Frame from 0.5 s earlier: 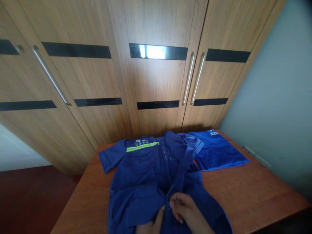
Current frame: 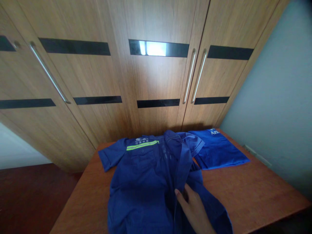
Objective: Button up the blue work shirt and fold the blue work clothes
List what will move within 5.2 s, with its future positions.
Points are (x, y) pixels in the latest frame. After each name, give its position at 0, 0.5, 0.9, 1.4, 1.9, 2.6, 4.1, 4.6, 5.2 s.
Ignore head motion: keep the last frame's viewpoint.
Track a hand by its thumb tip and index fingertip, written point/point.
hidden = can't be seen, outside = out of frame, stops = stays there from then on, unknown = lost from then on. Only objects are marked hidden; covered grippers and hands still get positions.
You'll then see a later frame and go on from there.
right hand: (177, 191)/(175, 190) (178, 197)/(176, 202) (178, 197)/(177, 198) (173, 197)/(172, 202) (172, 198)/(169, 203) (174, 199)/(171, 202) (171, 196)/(167, 198) (172, 199)/(169, 203) (168, 194)/(168, 201)

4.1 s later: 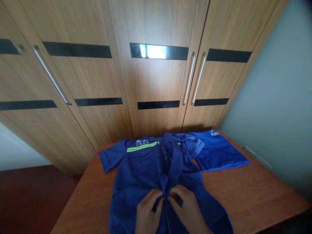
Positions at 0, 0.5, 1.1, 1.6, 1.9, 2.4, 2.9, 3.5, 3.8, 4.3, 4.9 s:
left hand: (162, 198)/(166, 196) (166, 196)/(166, 200) (164, 198)/(166, 200) (165, 201)/(167, 203) (164, 199)/(167, 202) (164, 199)/(166, 193) (163, 198)/(164, 193) (161, 198)/(163, 194) (161, 198)/(163, 194) (165, 197)/(166, 191) (165, 197)/(166, 193)

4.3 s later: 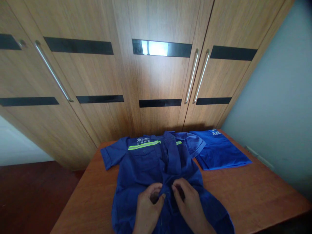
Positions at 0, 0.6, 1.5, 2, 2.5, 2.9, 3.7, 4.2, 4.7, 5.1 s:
left hand: (166, 194)/(167, 188) (166, 195)/(166, 191) (165, 177)/(166, 177) (160, 182)/(163, 180) (161, 157)/(160, 160) (162, 164)/(162, 164) (162, 167)/(166, 166) (164, 164)/(164, 165) (163, 166)/(164, 167) (165, 167)/(163, 166)
right hand: (175, 189)/(171, 192) (171, 190)/(171, 198) (176, 180)/(176, 182) (175, 175)/(174, 177) (166, 163)/(163, 165) (168, 163)/(164, 164) (168, 173)/(164, 166) (168, 169)/(163, 164) (169, 167)/(166, 168) (169, 163)/(168, 167)

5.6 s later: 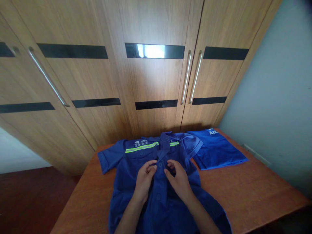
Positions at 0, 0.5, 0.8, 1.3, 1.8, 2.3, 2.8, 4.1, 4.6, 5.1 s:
left hand: (158, 166)/(157, 162) (158, 165)/(158, 158) (164, 188)/(170, 187) (157, 162)/(160, 159) (159, 162)/(161, 162) (157, 154)/(158, 155) (158, 156)/(158, 157) (157, 162)/(160, 161) (157, 158)/(158, 160) (157, 158)/(157, 159)
right hand: (167, 170)/(166, 164) (175, 165)/(170, 162) (179, 178)/(173, 179) (167, 165)/(170, 167) (181, 170)/(176, 166) (171, 158)/(169, 158) (166, 156)/(165, 154) (160, 172)/(158, 158) (161, 165)/(156, 158) (161, 157)/(160, 159)

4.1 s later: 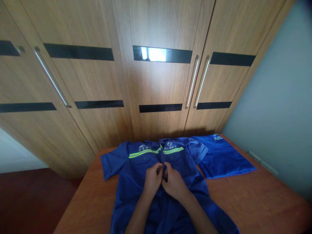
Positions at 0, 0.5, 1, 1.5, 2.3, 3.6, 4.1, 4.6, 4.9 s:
left hand: (162, 169)/(165, 168) (162, 165)/(163, 167) (162, 165)/(162, 166) (165, 174)/(169, 172) (164, 152)/(162, 153) (159, 159)/(160, 159) stops
right hand: (165, 180)/(163, 164) (166, 173)/(161, 165) (167, 164)/(165, 166) (169, 163)/(168, 161) (175, 152)/(172, 152) (167, 160)/(164, 161) (166, 162)/(163, 164) stops

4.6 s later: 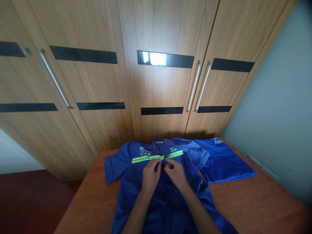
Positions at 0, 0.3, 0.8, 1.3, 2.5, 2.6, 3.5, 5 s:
left hand: (160, 164)/(163, 162) (160, 164)/(164, 163) (161, 165)/(164, 164) (161, 162)/(160, 162) (160, 162)/(160, 162) (160, 162)/(160, 161) (163, 163)/(161, 163) (162, 168)/(166, 171)
right hand: (167, 166)/(165, 169) (166, 168)/(163, 167) (163, 174)/(159, 163) (163, 176)/(159, 161) (162, 178)/(160, 159) (162, 177)/(159, 161) (164, 165)/(162, 166) (165, 153)/(168, 150)

